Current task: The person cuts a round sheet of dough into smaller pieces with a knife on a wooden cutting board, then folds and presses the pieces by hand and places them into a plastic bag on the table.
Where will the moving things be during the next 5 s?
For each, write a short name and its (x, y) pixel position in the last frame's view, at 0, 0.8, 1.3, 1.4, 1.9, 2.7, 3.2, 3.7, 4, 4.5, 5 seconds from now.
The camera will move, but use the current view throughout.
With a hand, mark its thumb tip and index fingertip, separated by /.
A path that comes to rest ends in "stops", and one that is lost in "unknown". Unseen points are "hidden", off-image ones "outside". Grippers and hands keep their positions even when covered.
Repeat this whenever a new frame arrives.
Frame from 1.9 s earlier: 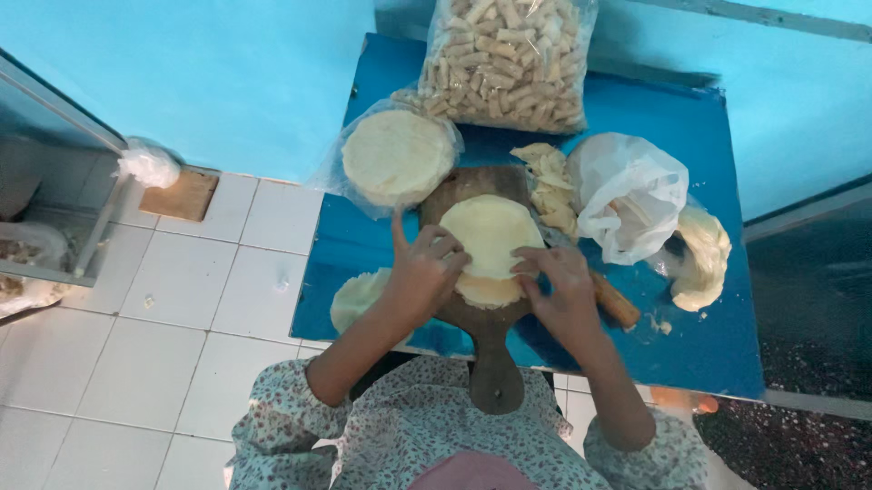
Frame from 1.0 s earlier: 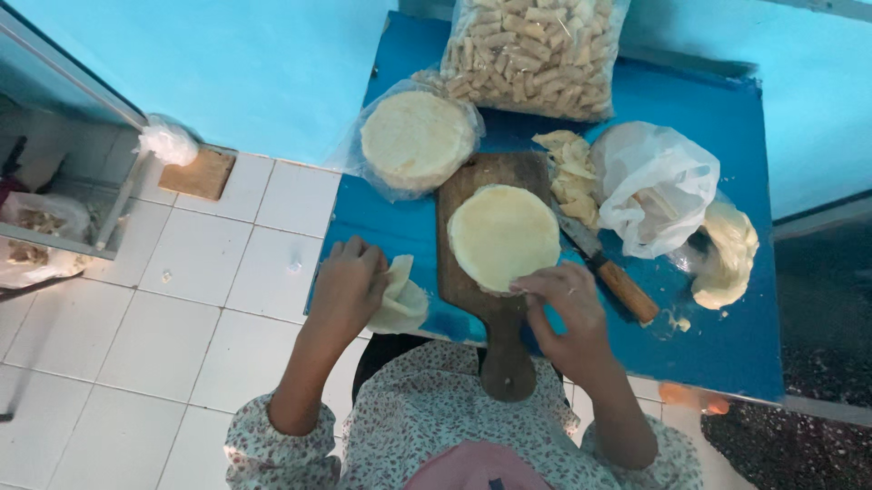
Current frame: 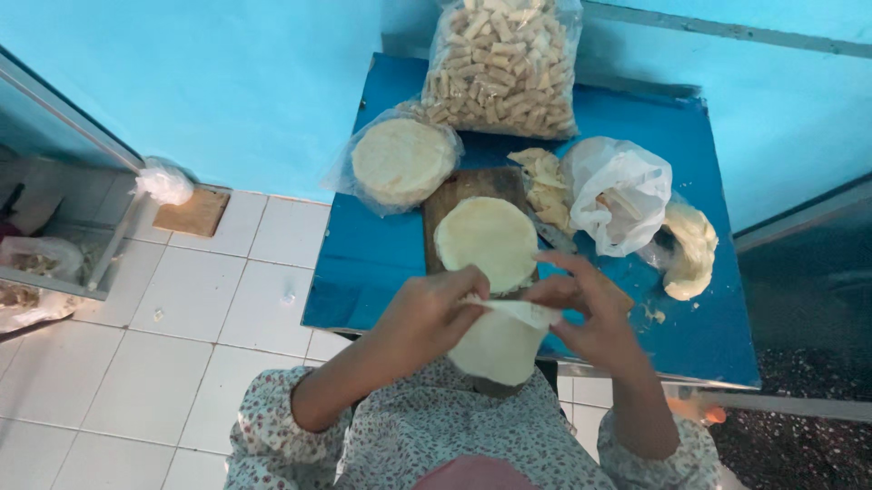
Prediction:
knife with wooden handle: (561, 242) (573, 255) (578, 260) (580, 263) (572, 273) (647, 295) (643, 292) (639, 288) (636, 289) (627, 285) (566, 293)
thin round dough sheet: (500, 336) (497, 246) hidden hidden hidden hidden hidden hidden hidden hidden hidden
bunch of dough scraps: (546, 186) (546, 186) (546, 186) (546, 186) (546, 186) (546, 186) (542, 169) (550, 138) (554, 171) (554, 161) (536, 175)
left hand: (481, 311)/(475, 298) (501, 265)/(502, 221) (502, 278)/(508, 229) (489, 279)/(495, 229) (501, 318)/(497, 259) (544, 253)/(545, 179) (558, 201)/(580, 181) (564, 122)/(559, 118) (568, 200)/(575, 133) (566, 167)/(572, 150) (490, 214)/(497, 188)
right hand: (542, 320)/(540, 255) (549, 247)/(569, 226) (587, 305)/(591, 268) (597, 316)/(602, 280) (589, 342)/(621, 311) (626, 328)/(681, 329) (611, 321)/(654, 314) (604, 321)/(641, 314) (600, 323)/(639, 316) (596, 325)/(635, 312) (565, 336)/(589, 297)

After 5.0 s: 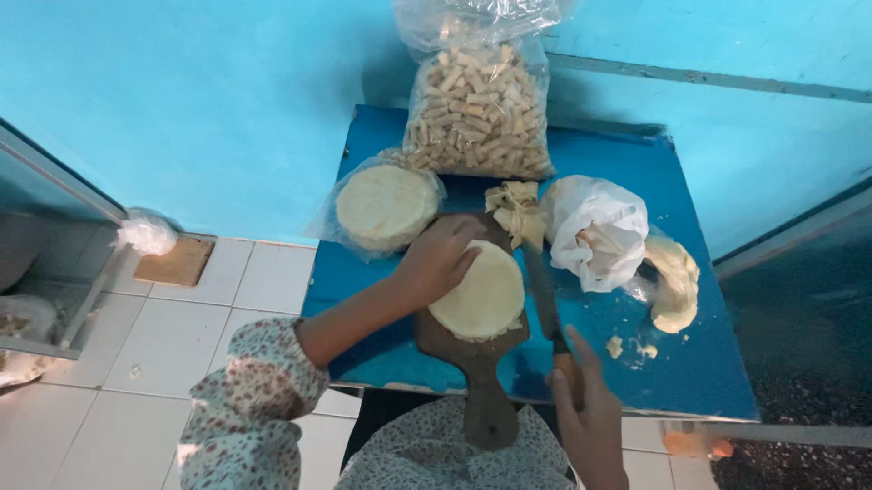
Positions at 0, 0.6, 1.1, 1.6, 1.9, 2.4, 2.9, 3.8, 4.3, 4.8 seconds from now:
knife with wooden handle: (555, 333) (506, 320) (507, 324) (504, 319) (504, 309) (503, 303) (502, 304) (501, 319) stops
stack of pale dough sheets: (476, 290) (477, 290) (478, 292) (479, 291) (478, 290) (477, 284) (476, 283) (473, 276) stops
left hand: (475, 253)/(481, 226) (475, 322)/(475, 270) (480, 327)/(477, 272) (481, 330)/(478, 275) (481, 330)/(478, 274) (483, 324)/(476, 268) (481, 322)/(473, 266) (474, 311)/(466, 257) (473, 311)/(466, 259) (470, 303)/(467, 256)
right hand: (559, 374)/(580, 332) (505, 355)/(516, 310) (505, 359)/(516, 312) (504, 365)/(509, 307) (503, 347)/(510, 302) (504, 343)/(509, 297) (506, 354)/(510, 304) (504, 367)/(509, 316) (497, 375)/(506, 323) (496, 368)/(502, 316)

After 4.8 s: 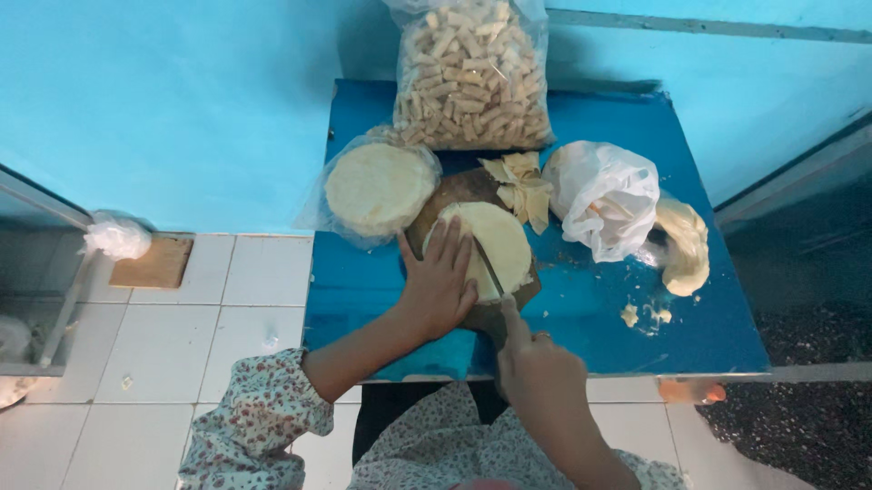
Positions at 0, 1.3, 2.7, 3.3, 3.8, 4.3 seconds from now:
knife with wooden handle: (503, 295) (512, 304) (516, 328) (568, 377) (573, 294) hidden
left hand: (473, 282)/(466, 234) (461, 277)/(473, 239) (465, 273)/(464, 234) (468, 275)/(467, 235) (447, 238)/(424, 198) (456, 220)/(441, 196)
right hand: (508, 345)/(509, 293) (514, 354)/(514, 301) (519, 379)/(521, 326) (583, 424)/(585, 364) (564, 322)/(582, 278) (475, 210)/(459, 184)

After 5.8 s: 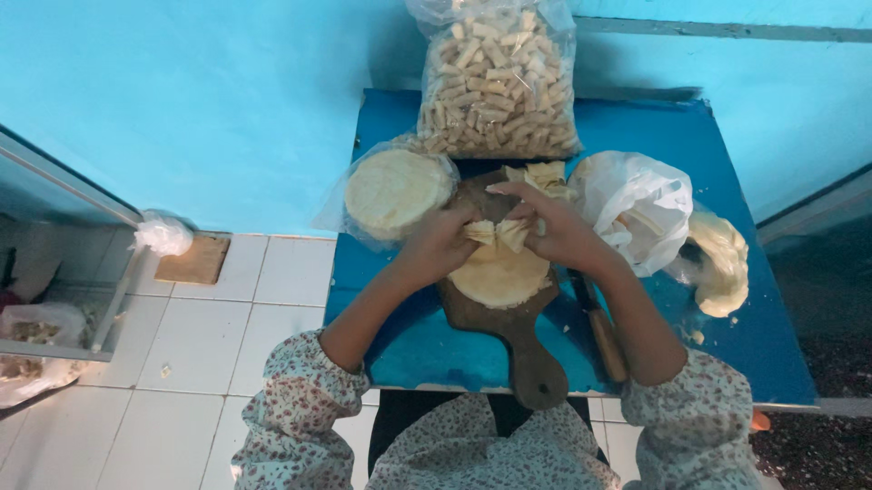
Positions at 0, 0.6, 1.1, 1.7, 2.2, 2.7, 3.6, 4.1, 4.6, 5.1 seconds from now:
stack of pale dough sheets: (499, 265) (501, 268) (509, 268) (447, 250) (484, 280) (487, 296) (501, 279) (500, 281) (494, 261) (496, 258)
half-round stack of dough sheets: hidden hidden hidden (593, 234) (591, 228) (523, 257) (501, 276) (500, 278) (493, 260) hidden
left hand: (477, 246)/(482, 225) (468, 257)/(467, 239) (441, 252)/(442, 239) (432, 240)/(427, 228) (447, 266)/(438, 236) (515, 277)/(511, 247) (475, 266)/(458, 242) (481, 269)/(463, 247) (473, 264)/(458, 236) (520, 335)/(512, 276)
right hand: (532, 237)/(496, 188) (556, 247)/(530, 198) (570, 241)/(572, 183) (631, 224)/(630, 158) (615, 217)/(622, 149) (541, 240)/(558, 162) (533, 272)/(541, 209) (527, 287)/(515, 216) (519, 237)/(520, 181) (599, 345)/(617, 290)

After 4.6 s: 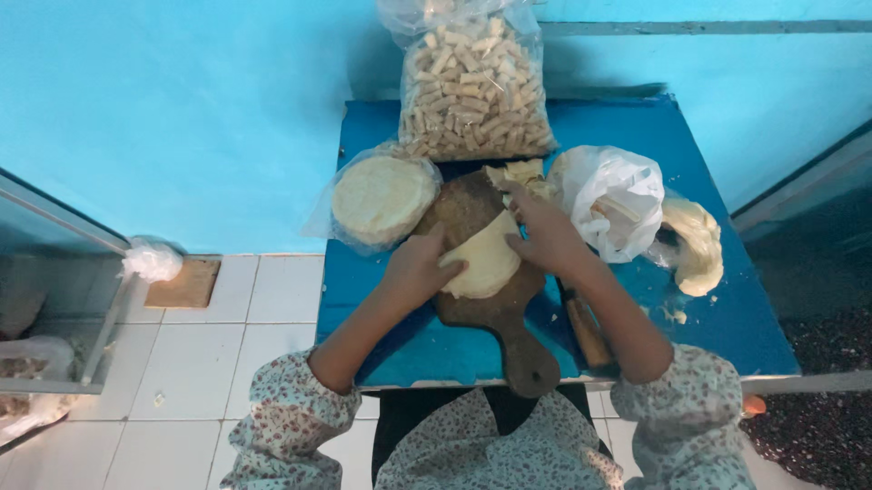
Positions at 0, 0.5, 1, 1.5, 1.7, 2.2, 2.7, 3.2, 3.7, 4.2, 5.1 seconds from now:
knife with wooden handle: (575, 308) (580, 289) (555, 303) (535, 302) (529, 299) (523, 298) (520, 299) (520, 298) (516, 295) stops
stack of pale dough sheets: (482, 261) (484, 258) (505, 260) (502, 265) (495, 265) (484, 269) (482, 270) (482, 269) (481, 269) (478, 267) (473, 267)
left hand: (463, 266)/(446, 240) (513, 333)/(501, 275) (548, 338)/(511, 276) (542, 347)/(507, 284) (531, 348)/(498, 286) (513, 355)/(483, 289) (511, 354)/(480, 287) (510, 354)/(481, 289) (509, 355)/(483, 290) (503, 350)/(480, 290) (494, 348)/(482, 293)
right hand: (506, 236)/(502, 181) (591, 337)/(604, 281) (596, 341)/(590, 296) (579, 352)/(565, 301) (572, 354)/(555, 300) (559, 369)/(541, 307) (552, 372)/(535, 309) (552, 368)/(535, 306) (553, 371)/(530, 306) (543, 361)/(523, 301) (535, 356)/(520, 303)

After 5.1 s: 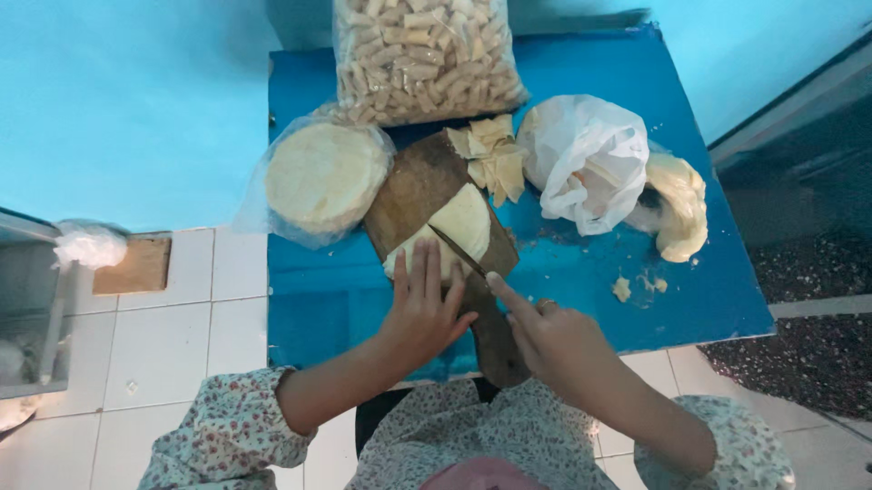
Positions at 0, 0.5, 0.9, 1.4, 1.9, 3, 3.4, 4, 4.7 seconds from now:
knife with wooden handle: (485, 274) (485, 275) (487, 279) (588, 331) (581, 279) (569, 313) stops
stack of pale dough sheets: (443, 238) (440, 234) (439, 233) (439, 236) (439, 236) (456, 263) (491, 237) (471, 250) (458, 221)
quarter-round stack of dough sheets: hidden hidden hidden (421, 251) (421, 251) (434, 271) (397, 201) (403, 165) (381, 163)
left hand: (471, 318)/(455, 263) (468, 312)/(451, 260) (469, 308)/(452, 256) (469, 305)/(448, 254) (483, 399)/(515, 343) (436, 274)/(427, 239) (403, 186)/(397, 166) (389, 149)/(382, 113) (446, 219)/(450, 210)
right hand: (512, 327)/(495, 273) (511, 323)/(496, 274) (514, 324)/(499, 276) (607, 368)/(602, 308) (572, 299)/(590, 253) (481, 253)/(449, 206) (491, 234)/(467, 184) (470, 243)/(446, 193) (477, 212)/(489, 155)

